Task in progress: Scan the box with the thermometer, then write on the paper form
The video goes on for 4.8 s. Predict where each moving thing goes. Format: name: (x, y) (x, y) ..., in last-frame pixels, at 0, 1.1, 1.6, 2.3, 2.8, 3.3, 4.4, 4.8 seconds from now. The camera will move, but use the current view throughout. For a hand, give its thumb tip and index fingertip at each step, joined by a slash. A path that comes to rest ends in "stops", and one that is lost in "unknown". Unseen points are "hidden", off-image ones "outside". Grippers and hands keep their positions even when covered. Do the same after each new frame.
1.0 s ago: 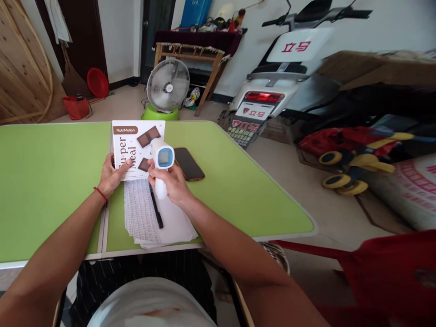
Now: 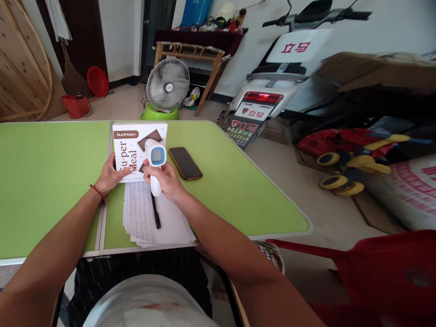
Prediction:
white Super Meal box: (138, 152) (131, 143) stops
white and blue infrared thermometer: (156, 160) (159, 155) (160, 166) stops
black pen: (155, 209) (155, 209) (155, 209) (161, 208) (152, 186) (162, 192) (164, 187) (164, 188)
left hand: (135, 169)/(126, 157) (129, 163)/(118, 150) (128, 163)/(111, 149) (135, 169)/(128, 164) (142, 207)/(140, 187) (142, 206)/(137, 184) (139, 191)/(135, 179) (140, 192)/(134, 181)
right hand: (143, 167)/(146, 168) (151, 167)/(154, 165) (160, 174)/(166, 172) (150, 193)/(149, 189) (148, 175)/(152, 165) (147, 183)/(149, 183) (152, 187)/(155, 189) (152, 188)/(154, 189)

